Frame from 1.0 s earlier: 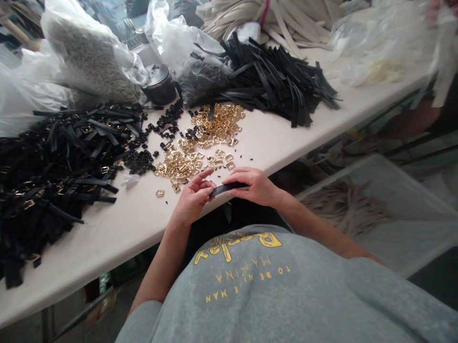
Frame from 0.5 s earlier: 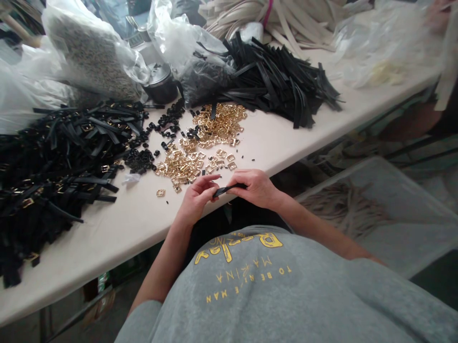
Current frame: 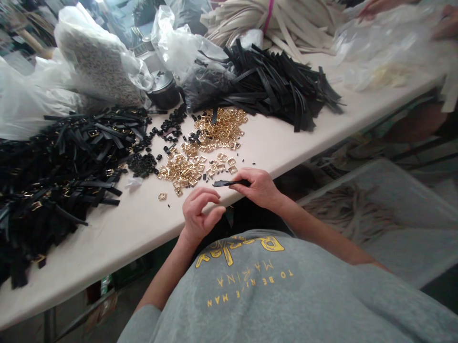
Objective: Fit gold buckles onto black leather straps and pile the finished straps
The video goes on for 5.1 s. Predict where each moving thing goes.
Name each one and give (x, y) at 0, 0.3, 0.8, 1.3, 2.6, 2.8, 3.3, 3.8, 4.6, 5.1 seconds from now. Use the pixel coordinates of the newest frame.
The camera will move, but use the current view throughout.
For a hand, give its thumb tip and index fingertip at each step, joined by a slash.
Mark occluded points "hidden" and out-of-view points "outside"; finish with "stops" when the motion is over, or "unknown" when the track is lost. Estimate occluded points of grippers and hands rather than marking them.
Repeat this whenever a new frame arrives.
black leather strap: (232, 183) (230, 187) (229, 187) (237, 172) (239, 172) (227, 173) (222, 180) (227, 184) (219, 185) (219, 188)
small black keeper loop: hidden hidden hidden hidden (190, 151) (204, 171) (208, 178) (211, 183) (212, 185) (212, 187)
left hand: (223, 201)/(220, 203) (219, 187)/(219, 196) (222, 186)/(224, 195) (180, 160)/(181, 162) (190, 148)/(187, 152) (201, 170)/(198, 174) (205, 179)/(202, 181) (209, 180)/(207, 179) (223, 188)/(219, 186) (211, 187)/(208, 191)
right hand: (231, 186)/(232, 187) (228, 190)/(228, 188) (226, 188)/(225, 189) (233, 174)/(235, 177) (232, 173)/(231, 174) (221, 174)/(221, 175) (214, 180)/(214, 182) (217, 185)/(219, 187) (220, 179)/(213, 173) (220, 191)/(228, 197)

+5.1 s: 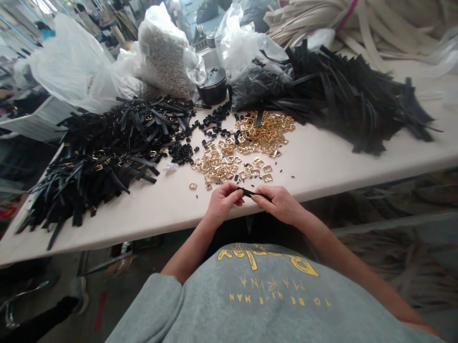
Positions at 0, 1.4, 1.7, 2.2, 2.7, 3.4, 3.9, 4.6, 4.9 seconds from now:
black leather strap: (252, 194) (255, 188) (249, 194) (256, 202) (261, 205) (260, 206) (265, 207) (257, 195) (257, 194)
gold buckle: (193, 186) (196, 180) (218, 181) (241, 181) (246, 185) (247, 182) (255, 184) (251, 190) (249, 192)
left hand: (244, 191)/(239, 194) (196, 180)/(197, 181) (219, 178)/(215, 177) (239, 183)/(234, 181) (248, 187)/(245, 185) (246, 182)/(251, 179) (247, 187)/(253, 183) (241, 186)/(241, 186) (247, 192)/(242, 185)
right hand: (252, 197)/(259, 205) (253, 191)/(253, 196) (247, 195)/(246, 200) (253, 192)/(246, 200) (255, 197)/(250, 204) (255, 198)/(248, 205) (261, 195)/(250, 201) stops

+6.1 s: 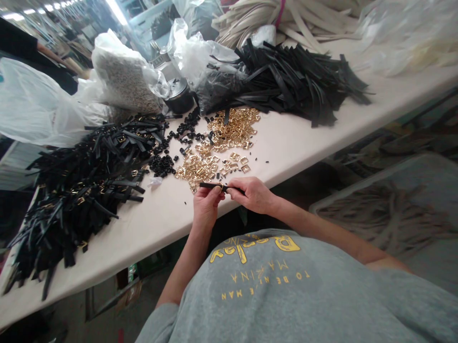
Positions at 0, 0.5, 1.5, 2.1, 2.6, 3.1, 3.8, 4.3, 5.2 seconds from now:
black leather strap: (225, 188) (227, 185) (225, 191) (221, 169) (213, 148) (213, 154) (210, 161) stops
gold buckle: (223, 188) (226, 185) (223, 192) (219, 177) (222, 174) (224, 175) (223, 179) stops
small black keeper loop: hidden hidden hidden hidden hidden (172, 169) (212, 176) (215, 177) (217, 177)
left hand: (220, 187)/(217, 186) (219, 187)/(215, 186) (224, 196)/(224, 193) (220, 180)/(219, 180) (217, 178)/(217, 178) (172, 173)/(175, 173) (209, 173)/(208, 179) (212, 176)/(208, 176) (223, 183)/(220, 178)
right hand: (229, 191)/(231, 197) (227, 189)/(230, 191) (227, 189)/(232, 191) (220, 183)/(221, 178) (220, 173)/(221, 174) (221, 174)/(225, 176) (219, 179)/(224, 181) (219, 182)/(223, 184) (221, 181)/(218, 180)

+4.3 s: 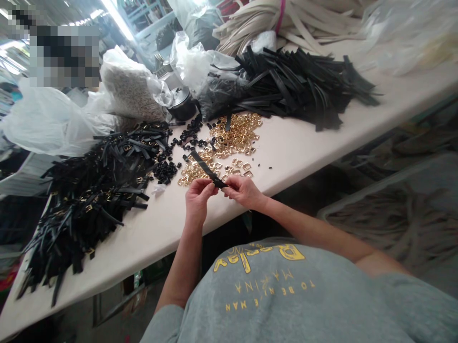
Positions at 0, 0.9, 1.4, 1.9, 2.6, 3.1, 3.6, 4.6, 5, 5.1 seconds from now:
black leather strap: (209, 171) (210, 170) (207, 179) (204, 185) (207, 186) (204, 183) hidden hidden hidden hidden
left hand: (214, 185)/(210, 184) (224, 191)/(222, 186) (212, 182)/(211, 186) (216, 188)/(218, 183) (219, 190)/(220, 186) (216, 188)/(220, 184) (84, 202)/(89, 206) (184, 202)/(184, 199) (191, 201)/(189, 198) (191, 202)/(189, 199)
right hand: (221, 190)/(225, 192) (223, 190)/(220, 188) (225, 189)/(226, 192) (226, 191)/(226, 194) (224, 191)/(227, 195) (224, 187)/(225, 186) (228, 191)/(227, 187) (224, 192)/(223, 194) (235, 178)/(232, 180) (245, 165)/(242, 167)

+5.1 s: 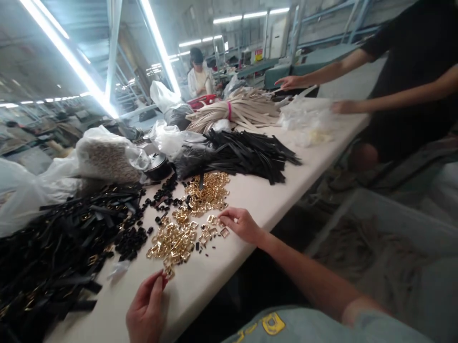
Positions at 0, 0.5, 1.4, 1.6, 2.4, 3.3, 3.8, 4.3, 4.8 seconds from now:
black leather strap: hidden hidden (220, 173) (224, 177) (201, 264) (211, 271) (218, 272) stops
small bunch of black straps: hidden hidden (216, 172) (228, 183) (234, 189) stops
left hand: (163, 277)/(160, 272) (165, 276)/(163, 271) (165, 277)/(164, 271) (164, 276)/(164, 270) (162, 271)/(169, 256) (190, 271)/(195, 264) (202, 274)/(200, 267) (199, 271)/(196, 267) (209, 278)/(209, 270)
right hand: (220, 222)/(217, 224) (229, 181)/(226, 180) (228, 178)/(231, 175) (232, 178)/(236, 181) (220, 264)/(231, 278) (211, 276)/(207, 271) (212, 276)/(211, 276) (213, 278)/(211, 271) (217, 274)/(221, 280)

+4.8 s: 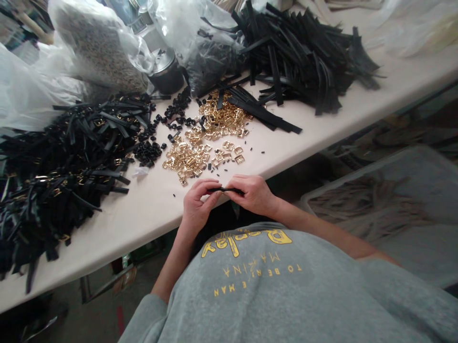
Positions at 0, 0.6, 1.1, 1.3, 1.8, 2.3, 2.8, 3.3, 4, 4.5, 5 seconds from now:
black leather strap: (228, 190) (227, 189) (226, 189) (228, 188) (237, 172) (237, 159) (239, 161) (229, 167) (221, 185) (221, 194) (228, 201)
left hand: (220, 192)/(220, 186) (205, 185)/(206, 190) (217, 185)/(218, 194) (218, 186)/(219, 193) (200, 182)/(210, 190) (161, 195)/(183, 194) (163, 144)/(167, 143) (208, 170)/(213, 169) (207, 184)/(214, 179) (211, 191)/(212, 190) (222, 204)/(220, 194)
right hand: (227, 191)/(230, 196) (226, 192)/(227, 194) (220, 193)/(219, 188) (221, 190)/(221, 189) (229, 174)/(229, 176) (235, 162)/(232, 161) (235, 163)/(233, 162) (226, 171)/(224, 164) unknown

